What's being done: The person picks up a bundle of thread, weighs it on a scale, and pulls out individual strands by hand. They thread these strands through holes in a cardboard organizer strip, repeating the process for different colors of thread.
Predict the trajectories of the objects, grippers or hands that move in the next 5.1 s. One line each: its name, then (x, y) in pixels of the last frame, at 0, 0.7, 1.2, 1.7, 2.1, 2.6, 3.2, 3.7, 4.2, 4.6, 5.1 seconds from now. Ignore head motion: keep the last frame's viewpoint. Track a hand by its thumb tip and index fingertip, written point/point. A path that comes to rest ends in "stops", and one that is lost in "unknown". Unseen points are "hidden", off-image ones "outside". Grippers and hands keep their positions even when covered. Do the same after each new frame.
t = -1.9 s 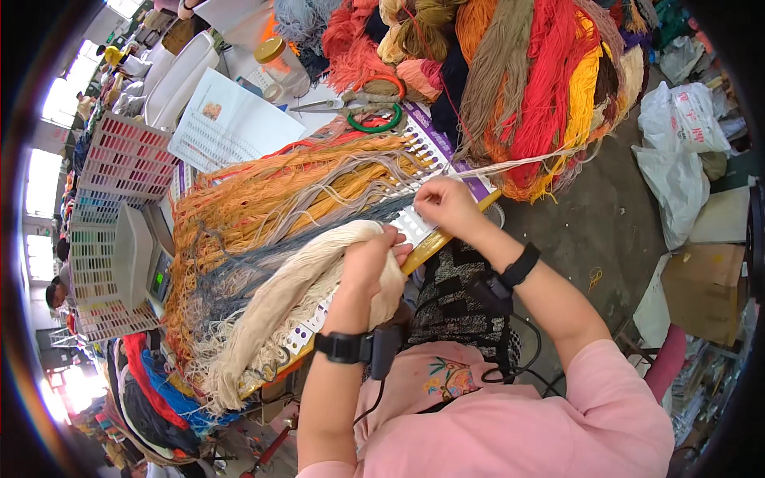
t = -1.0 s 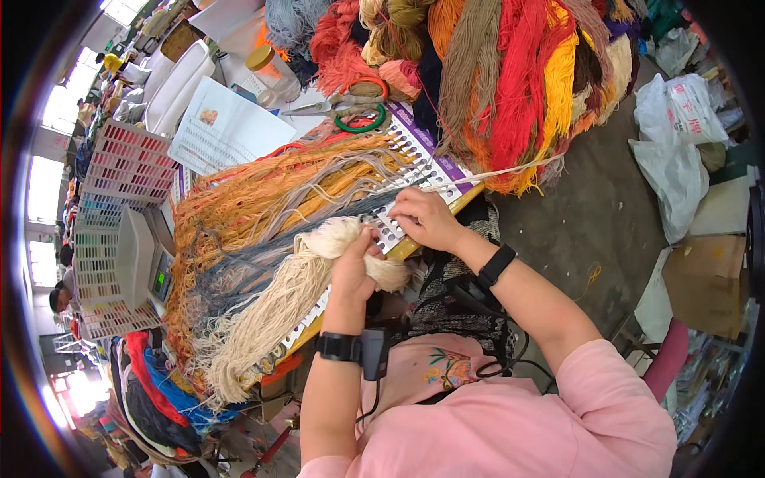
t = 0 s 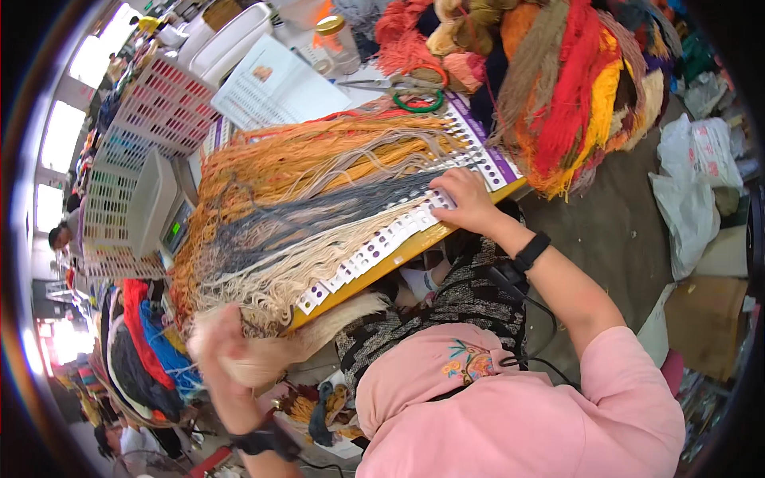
cream thread bundle: (263, 356) (317, 299) (326, 296) (331, 290) (333, 289) (325, 283) (343, 224) (358, 223) (361, 212) (318, 243) (326, 256)
cream thread strand: hidden hidden hidden hidden hidden (463, 244) (566, 133) (540, 154) (537, 159) (380, 206) (331, 214)
left hand: (205, 330)/(222, 310) (343, 272)/(399, 259) (374, 274)/(399, 263) (394, 274)/(409, 263) (392, 268)/(401, 257) (307, 281)/(309, 275) (413, 196)/(420, 196) (436, 200)/(440, 203) (406, 191)/(415, 186) (288, 225)/(291, 220) (340, 248)/(368, 228)
right hand: (436, 212)/(437, 191) (407, 273)/(403, 281) (404, 287)/(404, 293) (415, 270)/(409, 276) (410, 278)/(407, 283) (498, 211)/(493, 215) (468, 165)/(470, 166) (449, 206)/(448, 192) (457, 197)/(451, 190) (444, 212)/(446, 189) (436, 225)/(441, 221)

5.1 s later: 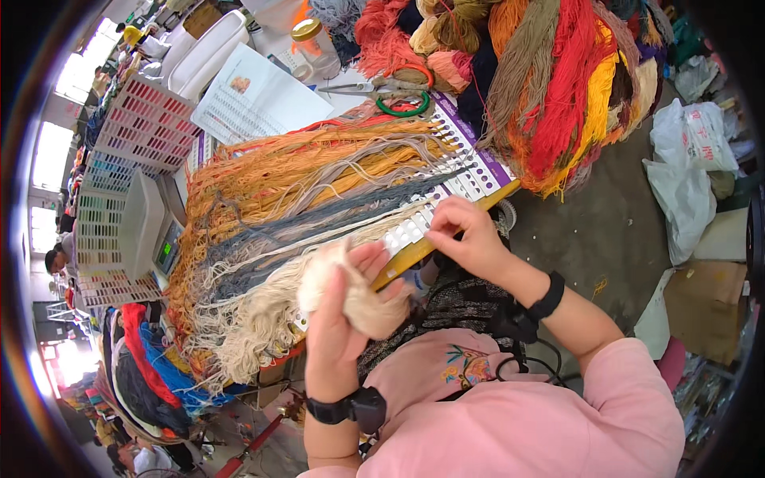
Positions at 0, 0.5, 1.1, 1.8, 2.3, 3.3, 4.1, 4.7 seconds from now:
cream thread bundle: (320, 277) (333, 279) (339, 278) (304, 300) (333, 230) (361, 218) (275, 310) (328, 265)
cream thread strand: hidden hidden hidden (503, 200) (571, 140) (544, 168) (347, 232) hidden
left hand: (333, 269)/(362, 245) (390, 266)/(408, 247) (394, 266)/(409, 247) (246, 307)/(244, 304) (392, 211)/(402, 205) (423, 199)/(427, 198) (229, 278)/(241, 267) (350, 246)/(406, 231)
right hand: (433, 237)/(437, 232) (422, 266)/(414, 275) (415, 266)/(413, 273) (601, 157)/(596, 151) (481, 162)/(480, 161) (459, 202)/(455, 193) (450, 211)/(448, 190) (410, 255)/(402, 266)

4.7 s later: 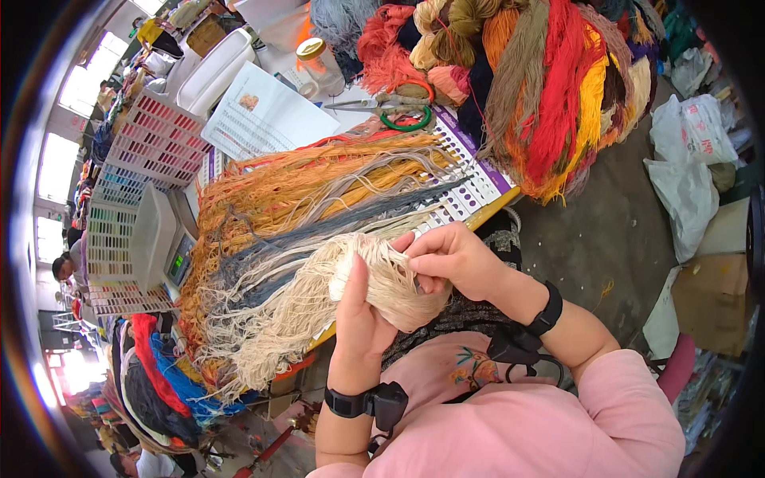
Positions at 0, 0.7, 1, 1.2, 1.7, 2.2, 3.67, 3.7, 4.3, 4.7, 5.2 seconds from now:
cream thread bundle: (337, 272) (345, 268) (346, 267) (350, 267) (355, 268) (356, 266) (382, 226) (383, 225) (382, 224) (373, 233) (375, 232)
cream thread strand: hidden hidden hidden hidden hidden (422, 252) (521, 190) (523, 192) (518, 199) stops
left hand: (357, 254)/(409, 239) (393, 255)/(413, 238) (408, 259)/(410, 238) (409, 258)/(413, 238) (399, 263)/(409, 252) (384, 266)/(390, 260) (442, 203)/(446, 203) (439, 203)/(442, 203) (426, 199)/(433, 198) (439, 208)/(436, 207) (444, 206)/(440, 209)
right hand: (414, 261)/(407, 272) (432, 253)/(427, 263) (427, 253)/(424, 259) (435, 250)/(430, 252) (429, 251)/(425, 256) (462, 238)/(463, 246) (469, 203)/(465, 194) (469, 204)/(466, 194) (458, 221)/(459, 198) (460, 217)/(460, 198) (461, 215)/(462, 197)

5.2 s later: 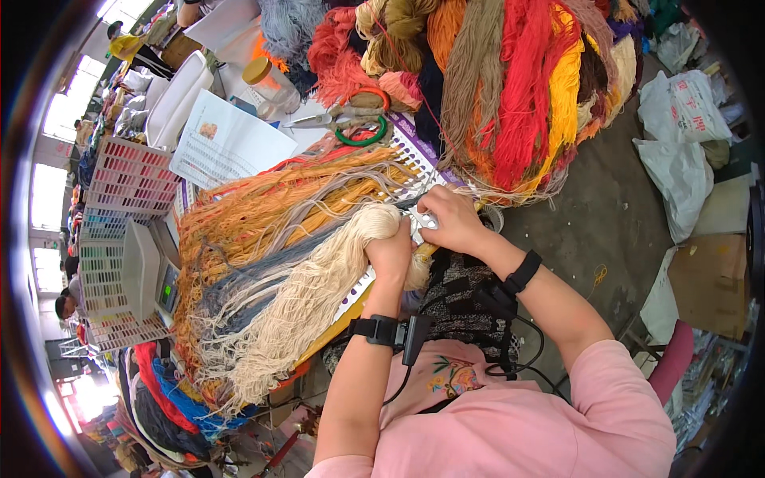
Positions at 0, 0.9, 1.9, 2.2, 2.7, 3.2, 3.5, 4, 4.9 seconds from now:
cream thread bundle: (341, 253) (345, 256) (327, 258) (237, 323) (255, 420) (323, 361) (323, 356) (309, 344) (322, 363)
cream thread strand: (496, 195) (430, 211) (373, 237) (306, 262) (289, 264) hidden hidden hidden hidden
left hand: (409, 220)/(406, 223) (398, 255)/(405, 236) (324, 260)/(333, 257) (172, 322)/(177, 318) (217, 422)/(218, 419) (301, 346)/(336, 320) (301, 333)/(337, 311) (337, 336)/(352, 317) (342, 349)/(356, 338)
right hand: (427, 229)/(426, 210) (436, 212)/(440, 215) (427, 236)/(419, 207) (428, 232)/(419, 204) (431, 226)/(428, 200) (358, 347)/(358, 347) (353, 336)/(352, 339) (360, 334)/(354, 338) (363, 356)/(362, 364)

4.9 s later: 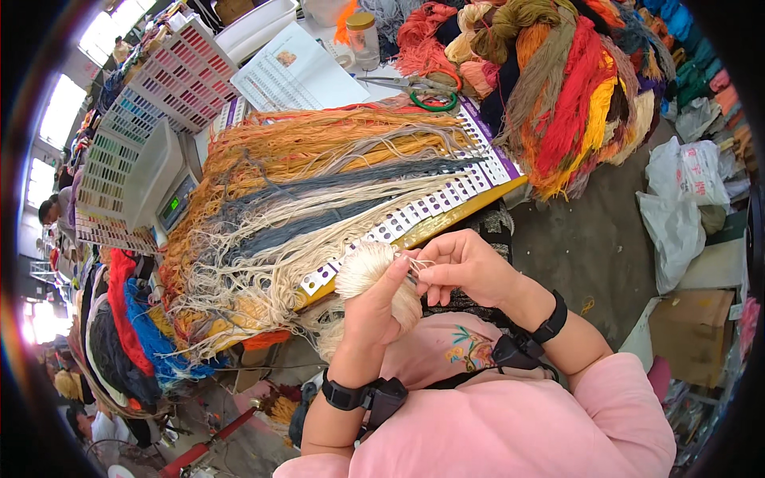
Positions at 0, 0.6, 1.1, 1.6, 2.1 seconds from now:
cream thread bundle: (371, 275) (382, 274) (377, 280) (379, 271) (296, 313)
left hand: (401, 258)/(416, 252) (413, 267)/(424, 258) (402, 272)/(408, 260) (405, 264)/(407, 252) (252, 309)/(251, 301)
right hand: (426, 265)/(420, 277) (432, 268)/(427, 275) (425, 276)/(421, 281) (424, 265)/(422, 271) (574, 152)/(571, 155)

